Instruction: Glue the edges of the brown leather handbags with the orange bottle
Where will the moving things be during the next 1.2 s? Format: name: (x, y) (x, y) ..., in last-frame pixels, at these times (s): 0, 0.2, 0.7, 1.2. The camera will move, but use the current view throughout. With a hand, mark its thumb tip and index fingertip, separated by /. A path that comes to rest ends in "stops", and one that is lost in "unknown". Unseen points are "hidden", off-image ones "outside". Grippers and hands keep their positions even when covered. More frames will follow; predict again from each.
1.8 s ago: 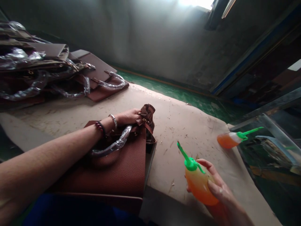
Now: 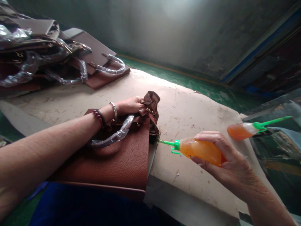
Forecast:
orange glue bottle with green nozzle: (198, 151) (199, 145) (198, 144) (196, 165)
right hand: (193, 154)/(195, 141) (195, 150)/(198, 138) (194, 149)/(197, 136) (192, 172)/(193, 156)

